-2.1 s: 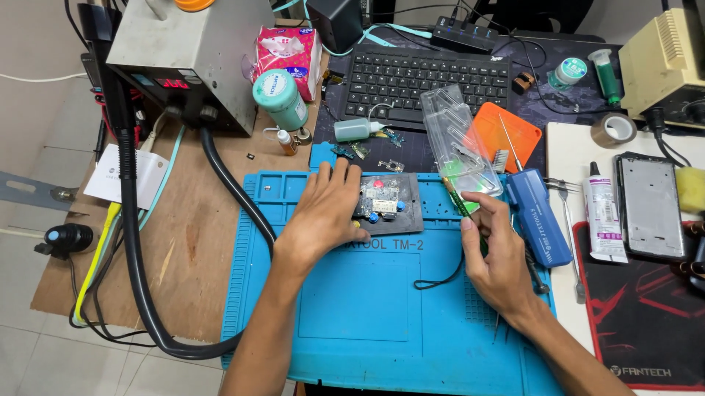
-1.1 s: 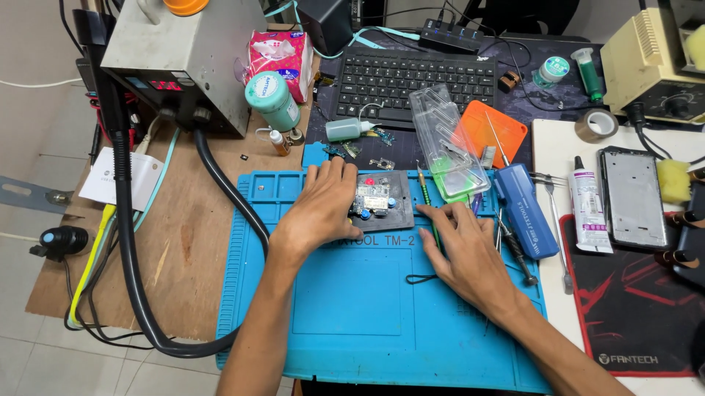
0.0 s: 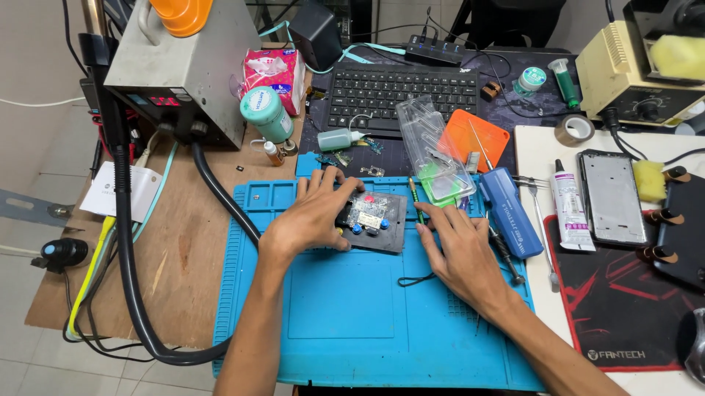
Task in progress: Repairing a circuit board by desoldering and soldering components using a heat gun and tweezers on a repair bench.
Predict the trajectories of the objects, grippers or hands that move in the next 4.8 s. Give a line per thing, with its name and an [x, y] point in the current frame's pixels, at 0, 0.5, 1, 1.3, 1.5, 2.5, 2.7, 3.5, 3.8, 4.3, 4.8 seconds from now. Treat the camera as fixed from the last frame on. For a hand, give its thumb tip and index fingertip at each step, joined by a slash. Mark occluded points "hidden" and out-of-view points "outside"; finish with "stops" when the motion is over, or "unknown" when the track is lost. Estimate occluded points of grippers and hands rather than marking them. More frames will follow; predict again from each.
left hand: [340, 254]/[355, 192] [347, 251]/[346, 174] [332, 184]/[339, 169] [334, 182]/[343, 168] [333, 183]/[340, 161] [342, 176]/[356, 164] [344, 174]/[354, 161] [336, 186]/[347, 174] [343, 182]/[354, 170] [365, 165]/[383, 154] [370, 165]/[384, 156]
right hand: [421, 227]/[415, 208] [423, 230]/[416, 210] [409, 238]/[415, 207] [399, 251]/[409, 207] [398, 254]/[407, 202] [405, 244]/[411, 204] [418, 230]/[416, 204] [407, 240]/[411, 211] [405, 242]/[418, 213] [413, 241]/[419, 225] [424, 235]/[418, 226]

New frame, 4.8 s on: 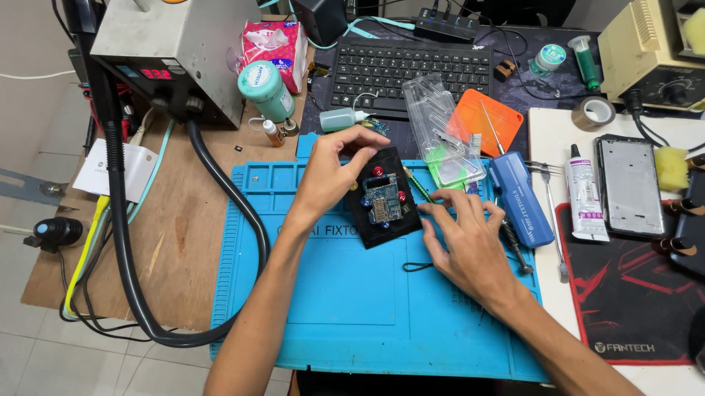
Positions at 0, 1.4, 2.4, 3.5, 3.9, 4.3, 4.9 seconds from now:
green-handled precision knife: [425, 195] [462, 213] [477, 221] [461, 238] [436, 227] [437, 208] [437, 208]
left hand: [375, 146]/[390, 136] [361, 154]/[383, 143] [366, 158]/[385, 146] [368, 157]/[378, 160] [369, 156]/[378, 158] [371, 156]/[382, 158] [381, 154]/[395, 152]
right hand: [429, 221]/[424, 211] [448, 207]/[442, 198] [451, 202]/[439, 196] [433, 209]/[426, 191] [454, 215]/[423, 197] [447, 214]/[421, 199] [437, 210]/[426, 201]

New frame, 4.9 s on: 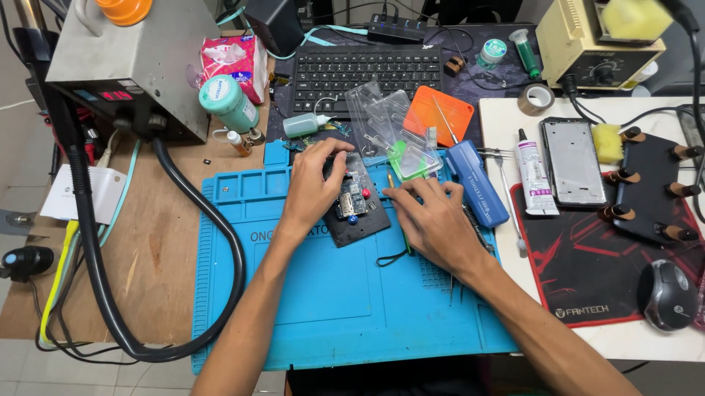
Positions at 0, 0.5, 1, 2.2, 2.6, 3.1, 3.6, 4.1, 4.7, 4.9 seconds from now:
left hand: [342, 153]/[356, 150] [403, 152]/[412, 152] [579, 79]/[582, 74] [577, 83]/[587, 43] [571, 83]/[588, 44] [568, 82]/[589, 45] [572, 75]/[590, 51] [563, 69]/[588, 53] [553, 55]/[567, 39] [552, 54]/[563, 38]
right hand: [400, 201]/[388, 194] [572, 97]/[572, 75] [659, 65]/[669, 61] [644, 44]/[643, 46] [652, 12]/[655, 44] [651, 6]/[628, 35] [638, 31]/[620, 39] [642, 37]/[630, 36] [667, 37]/[651, 38] [667, 37]/[650, 39]

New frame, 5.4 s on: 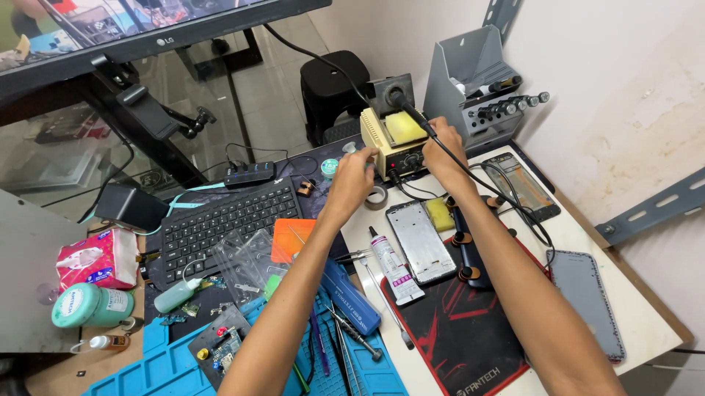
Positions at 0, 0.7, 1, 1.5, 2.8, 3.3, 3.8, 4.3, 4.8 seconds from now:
small solder paste jar: [329, 172] [338, 169] [341, 168] [327, 212] [212, 339] [216, 341] [168, 334] [172, 336] [184, 324]
round teal-labelled jar lid: [329, 166] [339, 165] [342, 164] [328, 206] [202, 339] [207, 342] [227, 290] [283, 246] hidden
left hand: [370, 167]/[379, 152] [330, 179]/[336, 161] [343, 178]/[345, 159] [336, 232]/[328, 187] [227, 349]/[215, 323] [229, 353]/[216, 324] [187, 343]/[168, 317] [190, 342]/[172, 317] [202, 331]/[185, 308]
right hand: [435, 130]/[432, 130] [398, 175]/[418, 157] [385, 180]/[384, 171] [320, 221]/[334, 202] [190, 364]/[204, 323] [204, 363]/[203, 327] [234, 309]/[220, 283] [281, 258]/[287, 249] [266, 271]/[267, 258]

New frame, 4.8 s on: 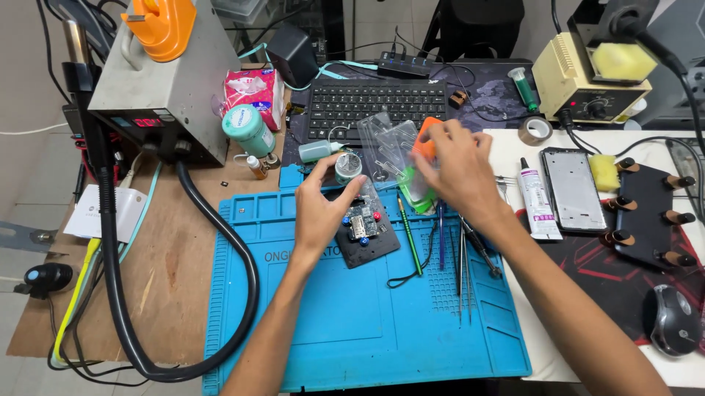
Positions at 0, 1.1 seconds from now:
right hand: [415, 156]/[424, 143] [402, 176]/[422, 133]

